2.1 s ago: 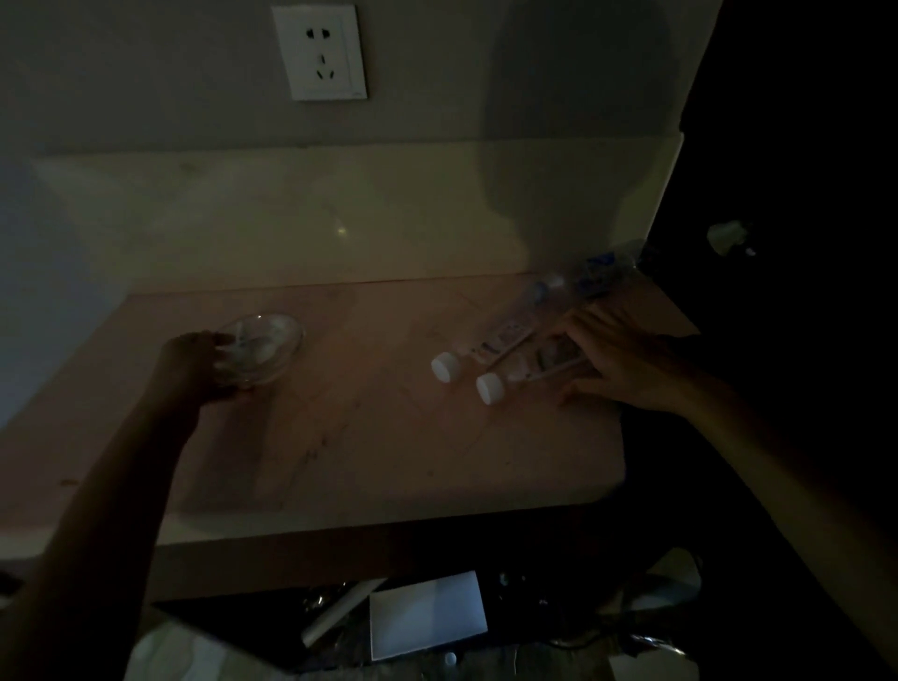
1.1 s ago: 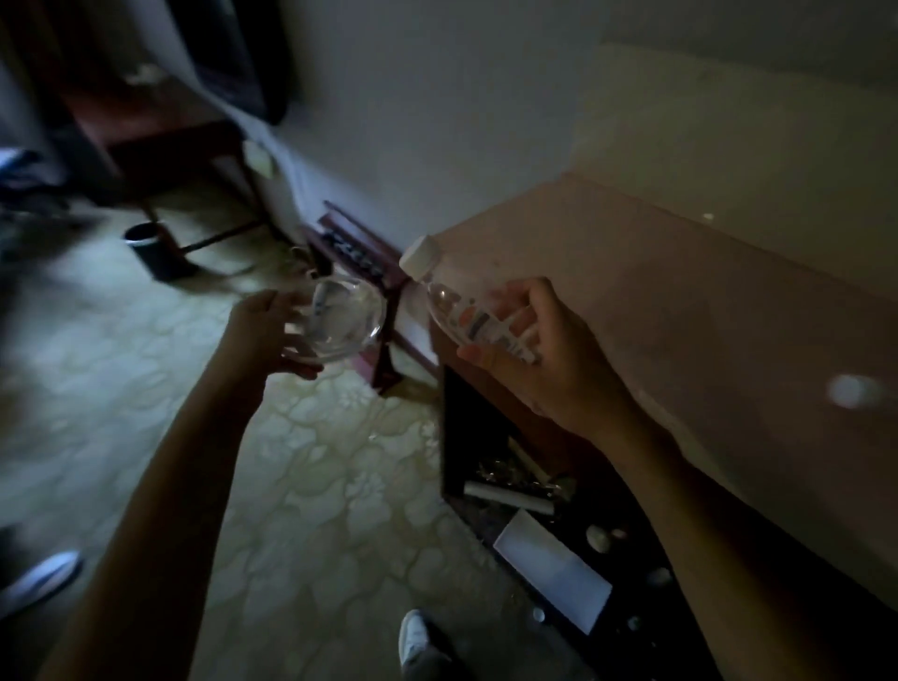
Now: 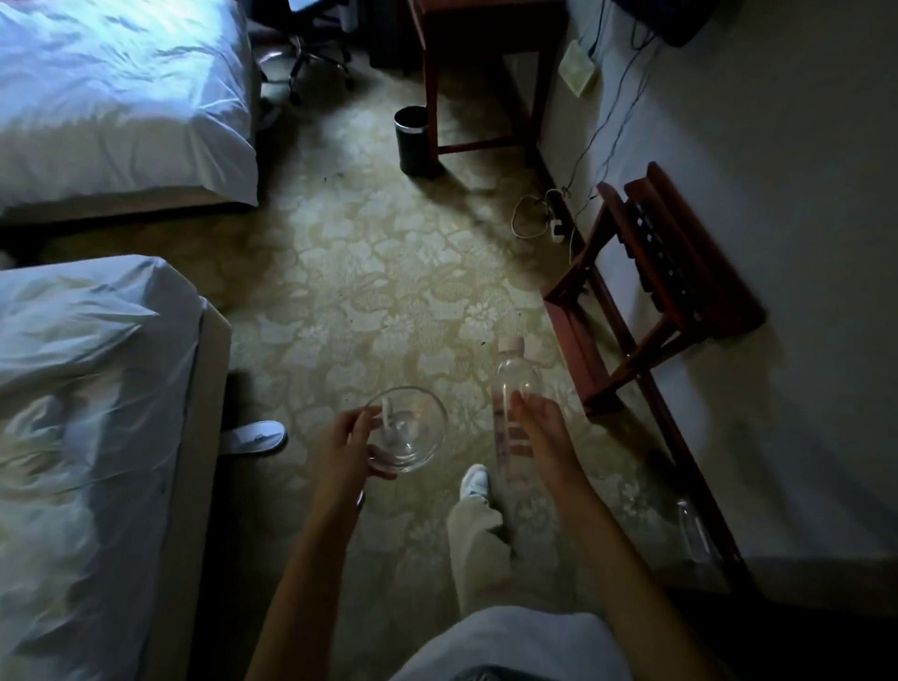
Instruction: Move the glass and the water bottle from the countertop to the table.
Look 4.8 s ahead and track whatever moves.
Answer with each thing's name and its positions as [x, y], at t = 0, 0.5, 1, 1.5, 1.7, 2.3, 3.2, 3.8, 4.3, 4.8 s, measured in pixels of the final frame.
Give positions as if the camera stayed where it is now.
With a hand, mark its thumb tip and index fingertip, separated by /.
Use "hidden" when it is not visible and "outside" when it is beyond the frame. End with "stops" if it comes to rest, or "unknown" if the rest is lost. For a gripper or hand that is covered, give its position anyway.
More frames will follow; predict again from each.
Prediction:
clear glass ashtray: [403, 428] [352, 159] [335, 34] outside outside outside outside outside outside outside
clear bottle with white cap: [516, 410] [434, 154] [396, 39] outside outside outside outside outside stops
left hand: [369, 416]/[379, 413] [326, 177]/[331, 179] [320, 56]/[326, 57] outside outside outside outside outside outside outside
right hand: [505, 394]/[504, 403] [428, 143]/[436, 168] [393, 39]/[407, 55] outside/[383, 9] outside outside outside outside outside outside/[402, 4]

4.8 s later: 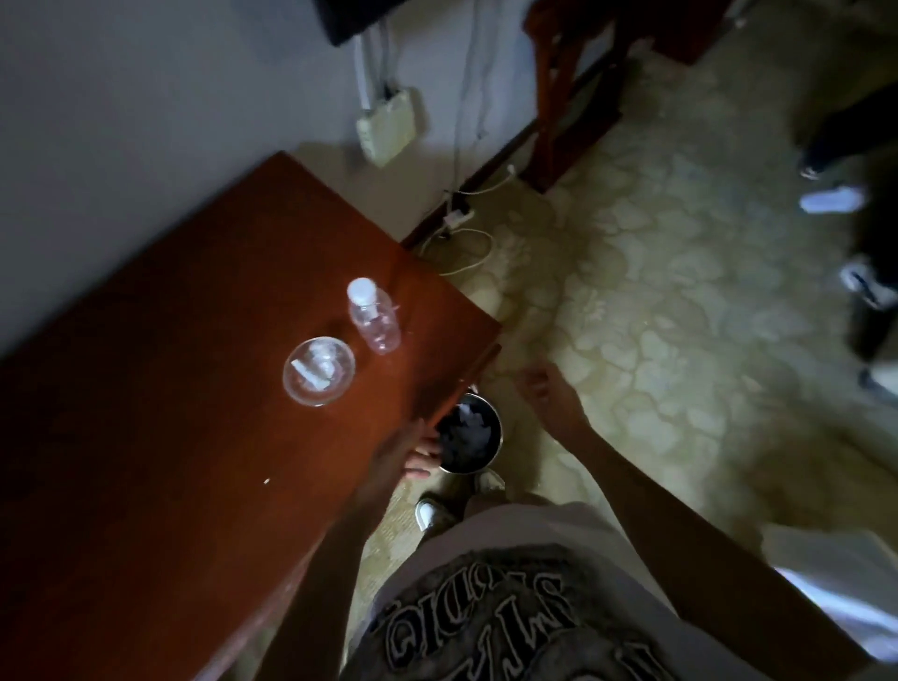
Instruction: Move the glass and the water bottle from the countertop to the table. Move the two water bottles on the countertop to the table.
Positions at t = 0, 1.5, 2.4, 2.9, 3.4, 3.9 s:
left hand: [420, 426]/[436, 442] [691, 220]/[682, 230] [769, 48]/[765, 55] outside outside outside
right hand: [521, 391]/[525, 380] [869, 296]/[855, 308] outside outside outside outside

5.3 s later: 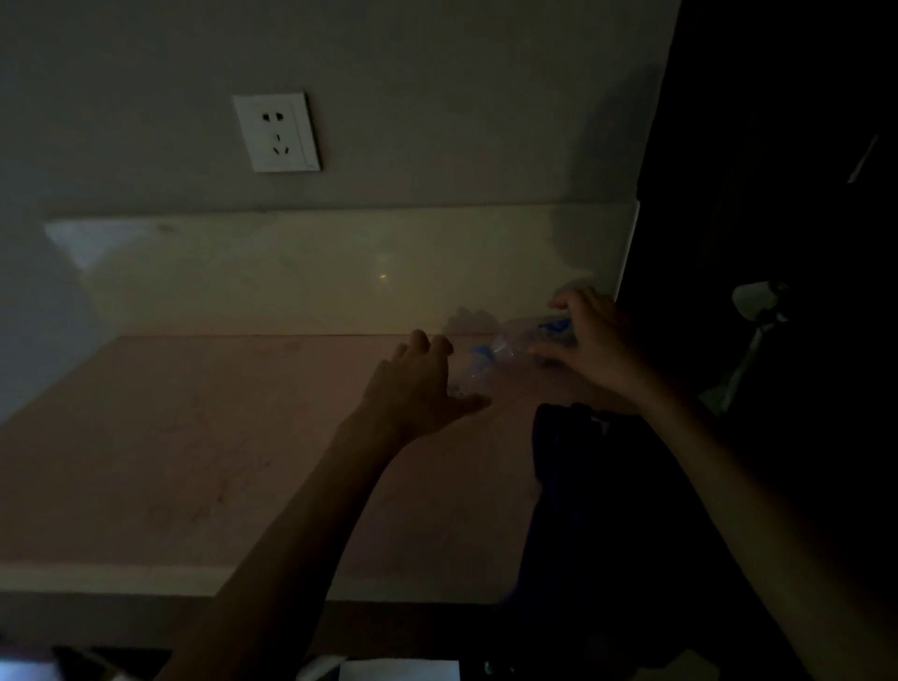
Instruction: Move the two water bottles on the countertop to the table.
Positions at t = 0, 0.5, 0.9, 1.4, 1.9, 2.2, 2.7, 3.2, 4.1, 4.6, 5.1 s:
clear bottle with white cap: [460, 376] [392, 440] [392, 469] [284, 427] outside hidden hidden hidden hidden hidden outside
clear bottle with blue cap: [540, 338] [530, 355] [491, 341] [431, 342] outside outside outside outside outside outside outside
left hand: [486, 402]/[448, 348] [358, 431]/[401, 398] [411, 414]/[311, 377] [321, 443]/[243, 422] outside unknown
right hand: [529, 346]/[552, 306] [520, 383]/[528, 337] [469, 377]/[491, 334] [406, 380]/[432, 337] outside outside unknown

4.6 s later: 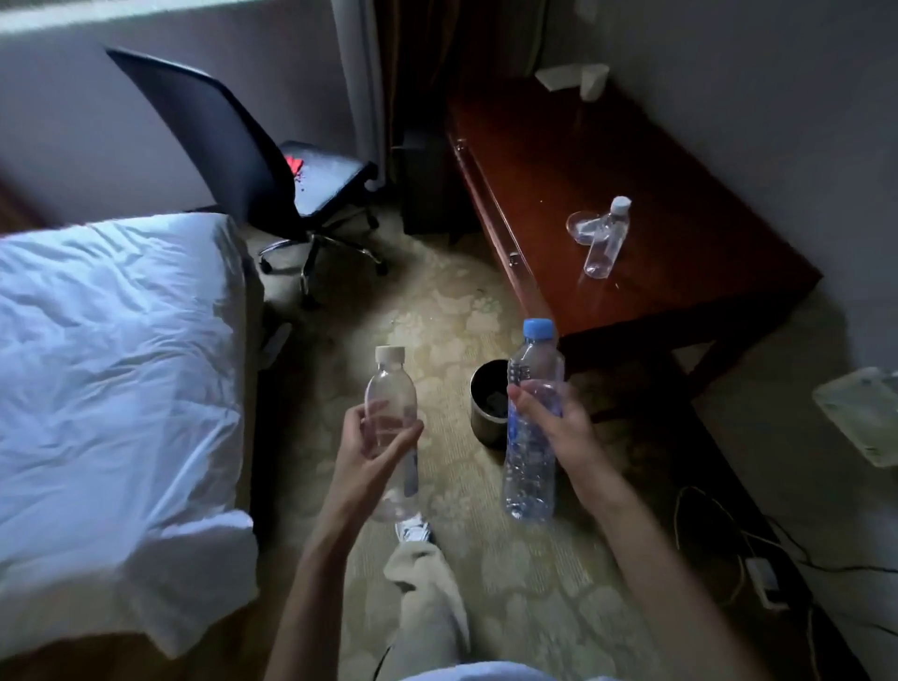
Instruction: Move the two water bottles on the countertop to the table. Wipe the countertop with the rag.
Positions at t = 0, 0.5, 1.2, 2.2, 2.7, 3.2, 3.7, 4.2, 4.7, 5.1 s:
clear bottle with white cap: [391, 433] [449, 194] [537, 204] [548, 210] [548, 210] hidden hidden hidden hidden hidden
clear bottle with blue cap: [533, 420] [529, 223] [571, 227] [571, 228] [571, 228] hidden hidden hidden hidden hidden
left hand: [420, 429]/[397, 408] [465, 200]/[457, 185] [532, 222]/[538, 202] [503, 223]/[508, 218] [443, 316]/[437, 314] [481, 492]/[479, 489] [556, 640]/[548, 624] outside outside unknown
right hand: [511, 397]/[520, 390] [514, 201]/[537, 211] [554, 222]/[584, 223] [492, 300]/[495, 311] [366, 410]/[358, 411] [316, 513]/[319, 500] outside outside unknown

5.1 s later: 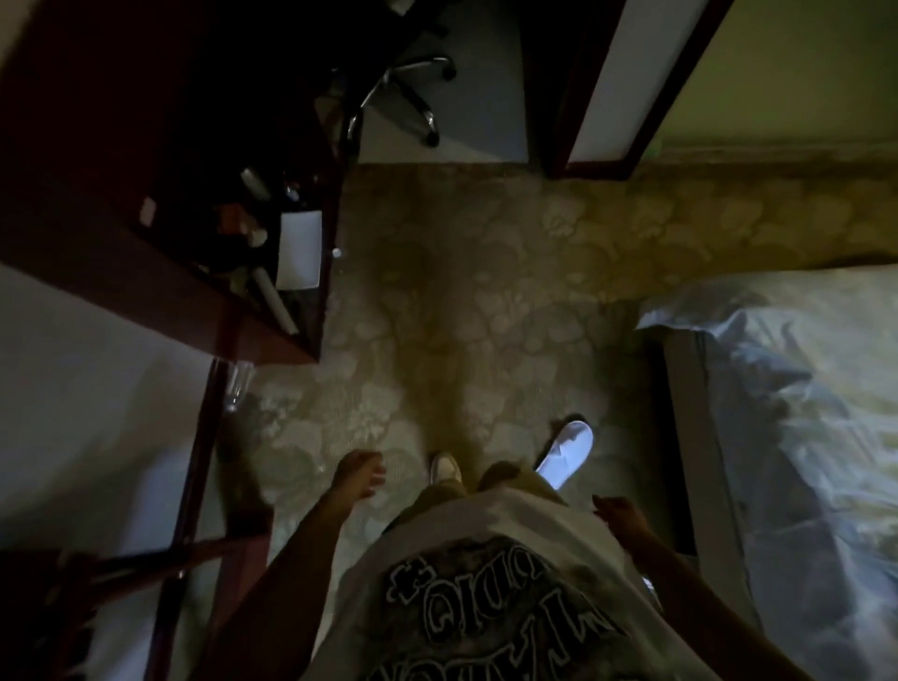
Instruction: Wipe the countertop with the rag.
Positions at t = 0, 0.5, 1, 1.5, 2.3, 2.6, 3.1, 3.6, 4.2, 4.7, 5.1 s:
left hand: [380, 457]/[380, 463] [380, 261]/[379, 276] outside outside outside outside outside outside outside outside outside
right hand: [598, 507]/[587, 521] [510, 209]/[512, 217] outside outside outside outside outside outside outside outside outside

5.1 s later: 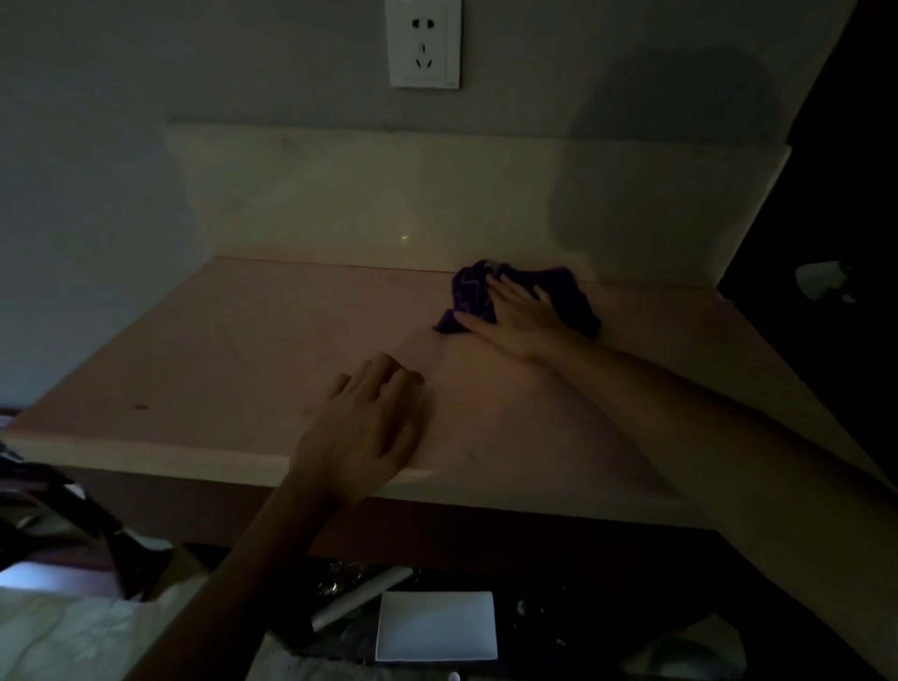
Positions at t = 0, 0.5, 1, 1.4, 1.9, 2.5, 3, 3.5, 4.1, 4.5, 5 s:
dark purple rag: [519, 300] [501, 408] [436, 301] [411, 308] [358, 365] [291, 330] [239, 337] [224, 291] [190, 303] [218, 271] [303, 279]
left hand: [419, 416]/[415, 392] [371, 422]/[368, 403] [313, 413]/[317, 389] [303, 413]/[303, 387] [198, 408]/[207, 385] [151, 402]/[162, 380] [109, 398]/[116, 381] [85, 391]/[88, 378] [102, 354]/[101, 348] [142, 372]/[162, 352] [321, 408]/[337, 379]
right hand: [456, 314]/[482, 281] [436, 448]/[439, 398] [374, 320]/[398, 282] [350, 334]/[371, 298] [283, 392]/[313, 338] [219, 358]/[246, 323] [163, 364]/[202, 314] [150, 312]/[187, 290] [108, 325]/[148, 298] [148, 283]/[177, 266] [255, 297]/[278, 263]

